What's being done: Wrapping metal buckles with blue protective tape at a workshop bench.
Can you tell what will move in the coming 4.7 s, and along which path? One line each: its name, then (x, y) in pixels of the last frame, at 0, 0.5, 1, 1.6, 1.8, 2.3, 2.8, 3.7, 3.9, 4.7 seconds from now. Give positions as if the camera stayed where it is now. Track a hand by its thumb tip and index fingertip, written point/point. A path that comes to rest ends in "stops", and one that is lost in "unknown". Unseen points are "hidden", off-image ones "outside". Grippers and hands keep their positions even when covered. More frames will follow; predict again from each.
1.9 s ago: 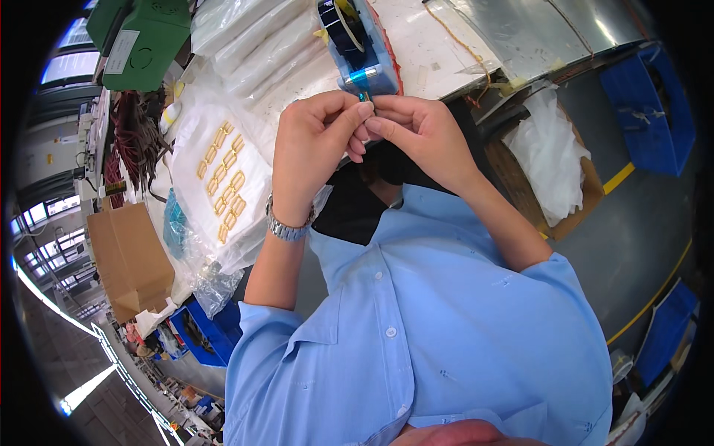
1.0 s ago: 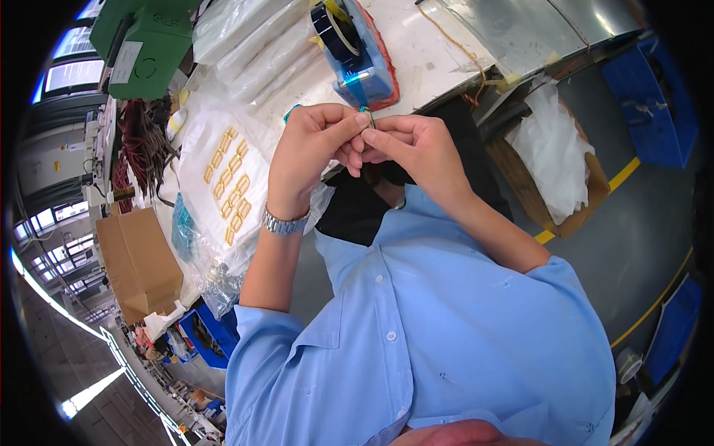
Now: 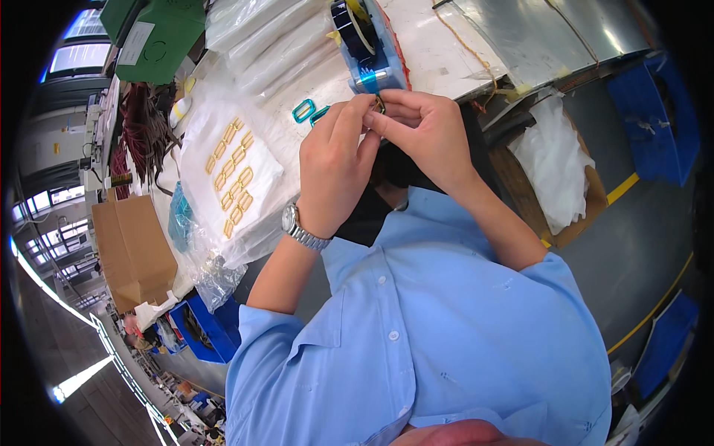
gold metal buckle: (378, 106) (386, 157) (370, 161) (320, 113) stops
gold metal buckle: (245, 177) (245, 177) (245, 177) (245, 177) (245, 177) (245, 177) (245, 177) (252, 154) (254, 148) (389, 163)
blue protective tape: (371, 86) (367, 74) (367, 74) (367, 74) (367, 74) (374, 86) (386, 119) (386, 121) (387, 120) (382, 115)
left hand: (371, 129)/(373, 98) (384, 167)/(382, 142) (372, 175)/(366, 152) (326, 126)/(314, 109) (323, 126)/(311, 103) (341, 50)/(343, 30) (312, 48)/(305, 11) (238, 174)/(235, 170) (244, 151)/(247, 152) (385, 157)/(386, 162)
right hand: (368, 114)/(368, 103) (402, 147)/(393, 137) (387, 162)/(369, 140) (426, 67)/(414, 57) (393, 61)/(395, 66) (380, 87)/(382, 92) (401, 172)/(402, 175) stops

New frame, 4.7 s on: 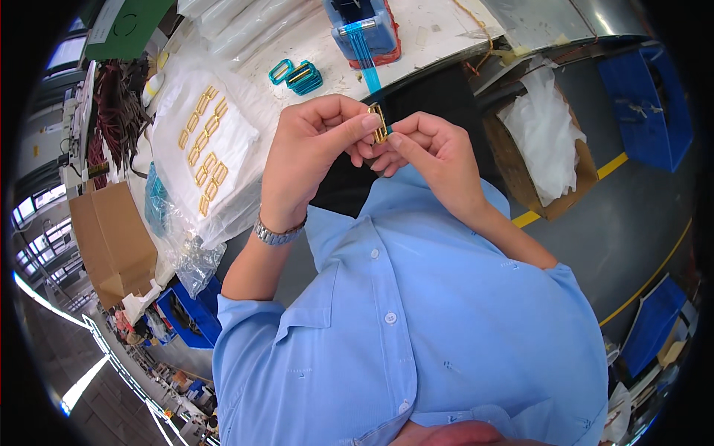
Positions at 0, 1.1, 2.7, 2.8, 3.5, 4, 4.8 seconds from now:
gold metal buckle: (378, 124) (383, 115) (375, 97) (376, 96) (370, 90) (365, 74) (357, 57)
blue protective tape: (369, 74) (370, 71) (369, 59) (369, 57) (362, 53) (360, 45) (354, 38)
left hand: (373, 116)/(375, 123) (377, 105)/(380, 111) (367, 97)/(380, 104) (367, 96)/(380, 103) (374, 116)/(372, 102) (360, 74)/(363, 84) (350, 51)/(343, 73)
right hand: (395, 135)/(386, 138) (384, 133)/(378, 125) (381, 111)/(378, 84) (379, 111)/(375, 79) (373, 106)/(365, 84) (378, 88)/(364, 85) (356, 79)/(353, 47)

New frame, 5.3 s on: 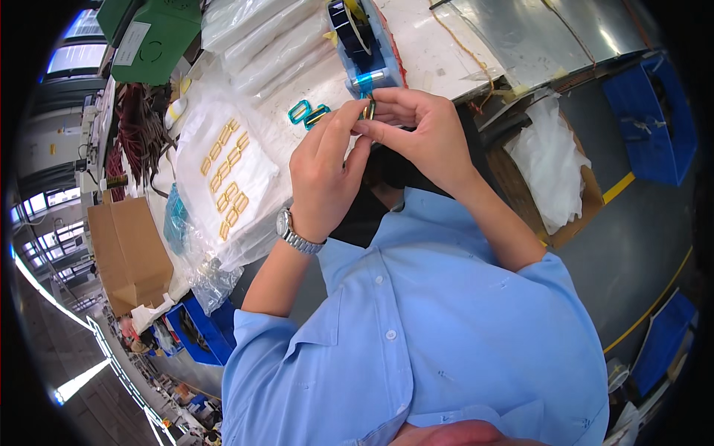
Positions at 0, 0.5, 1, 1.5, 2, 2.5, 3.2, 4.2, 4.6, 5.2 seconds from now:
gold metal buckle: (368, 110) (372, 105) (380, 140) (366, 170) (360, 166) (320, 113) hidden (315, 114) stops
gold metal buckle: (240, 203) (240, 203) (240, 203) (240, 203) (240, 203) (240, 203) (240, 203) (237, 201) (319, 175) (390, 176)
blue protective tape: (367, 88) (368, 84) (365, 78) (365, 78) (365, 78) (365, 78) (388, 124) (390, 121) (387, 122) (382, 121)
left hand: (363, 137)/(366, 103) (364, 132)/(370, 99) (374, 161)/(377, 134) (360, 189)/(357, 160) (354, 178)/(345, 154) (321, 130)/(313, 105) (336, 42)/(336, 10) (242, 206)/(238, 204) (304, 173)/(313, 173) (385, 170)/(389, 176)
right hand: (363, 125)/(361, 98) (364, 120)/(363, 95) (374, 151)/(372, 134) (376, 156)/(363, 154) (364, 154)/(361, 151) (405, 54)/(396, 62) (403, 175)/(401, 183) (409, 175)/(403, 175) (405, 180)/(397, 177) (406, 184)/(396, 177)

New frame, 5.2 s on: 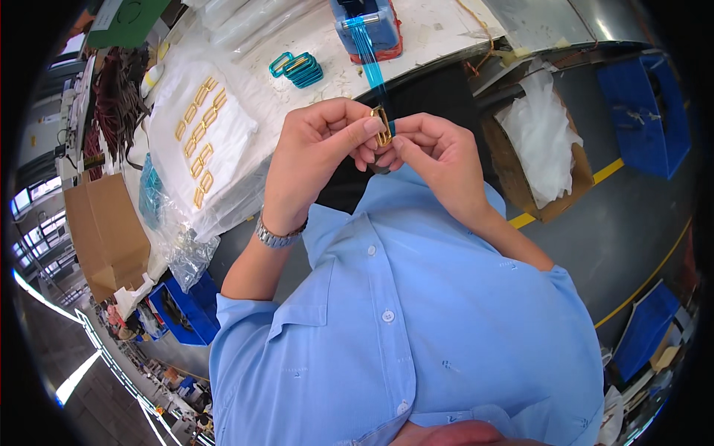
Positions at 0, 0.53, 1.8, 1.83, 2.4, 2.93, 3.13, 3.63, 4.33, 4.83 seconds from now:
gold metal buckle: (380, 127) (385, 121) (394, 117) (393, 117) (384, 105) (382, 93) (383, 90) (370, 78) (362, 62) (363, 48)
blue protective tape: (373, 71) (374, 67) (375, 68) (374, 68) (373, 60) (368, 56) (370, 54) (362, 43) (358, 35) (358, 28)
left hand: (375, 119)/(379, 128) (380, 114)/(383, 121) (391, 117)/(400, 115) (390, 116)/(399, 115) (379, 104)/(393, 115) (381, 117)/(379, 105) (383, 111)/(381, 103) (367, 65)/(369, 84) (354, 66)/(352, 75) (355, 70)/(359, 41)
right hand: (397, 138)/(386, 131) (396, 134)/(392, 129) (399, 133)/(390, 133) (399, 133)/(390, 133) (387, 120)/(383, 83) (384, 102)/(375, 88) (388, 101)/(378, 89) (380, 107)/(371, 92) (359, 81)/(357, 57) (358, 61)/(357, 57)

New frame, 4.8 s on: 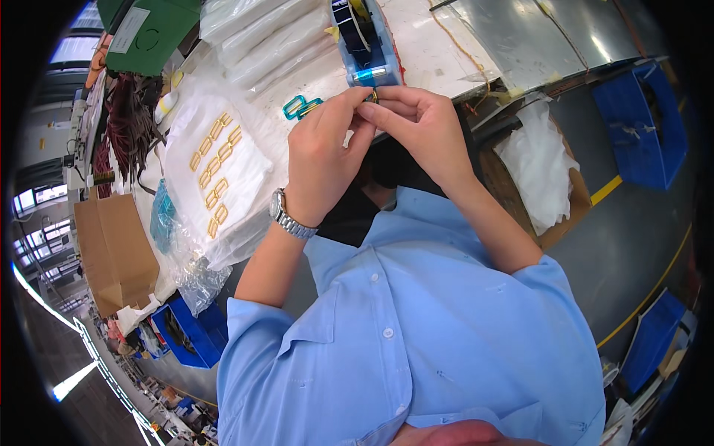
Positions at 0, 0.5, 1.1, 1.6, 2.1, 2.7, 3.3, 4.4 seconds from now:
gold metal buckle: (371, 98) (393, 142) (361, 170) (300, 102) hidden hidden (294, 107) (294, 107)
gold metal buckle: (221, 214) (221, 214) (221, 214) (221, 214) (221, 214) (221, 214) (221, 214) (240, 182)
blue protective tape: (367, 80) (362, 73) (362, 73) (362, 73) (370, 62) (380, 119) stops
left hand: (364, 118)/(367, 92) (384, 159)/(382, 132) (352, 187)/(350, 162) (298, 114)/(289, 97) (298, 127)/(289, 108) (366, 104)/(366, 50) (255, 136)/(244, 120) (234, 186)/(235, 185)
right hand: (367, 111)/(365, 104) (396, 152)/(388, 138) (375, 185)/(358, 150) (406, 132)/(397, 111) (366, 60)/(385, 63) (392, 139)/(393, 145) (403, 174)/(405, 185) (401, 177)/(399, 184)

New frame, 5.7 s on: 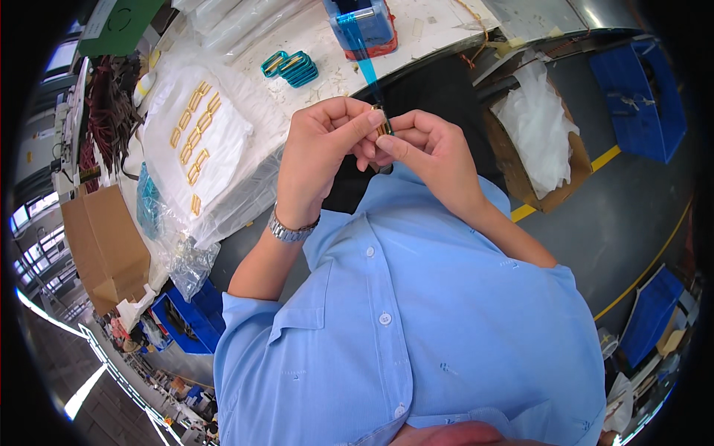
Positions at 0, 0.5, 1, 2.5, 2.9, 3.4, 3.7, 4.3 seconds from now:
gold metal buckle: (383, 124) (388, 118) (390, 114) (372, 75) (364, 76) (357, 68) (359, 58) (355, 49)
blue protective tape: (367, 69) (370, 68) (371, 65) (363, 47) (354, 39) (352, 37) (355, 33) (350, 31)
left hand: (377, 112)/(378, 119) (365, 107)/(372, 109) (385, 115)/(395, 115) (370, 88)/(374, 89) (361, 66)/(363, 84) (352, 53)/(348, 75) (343, 64)/(339, 66) (356, 70)/(352, 65)
right hand: (383, 138)/(383, 134) (393, 133)/(389, 128) (394, 130)/(386, 131) (379, 93)/(372, 94) (375, 100)/(368, 86) (360, 84)/(352, 59) (358, 75)/(354, 61) (352, 62)/(348, 54)

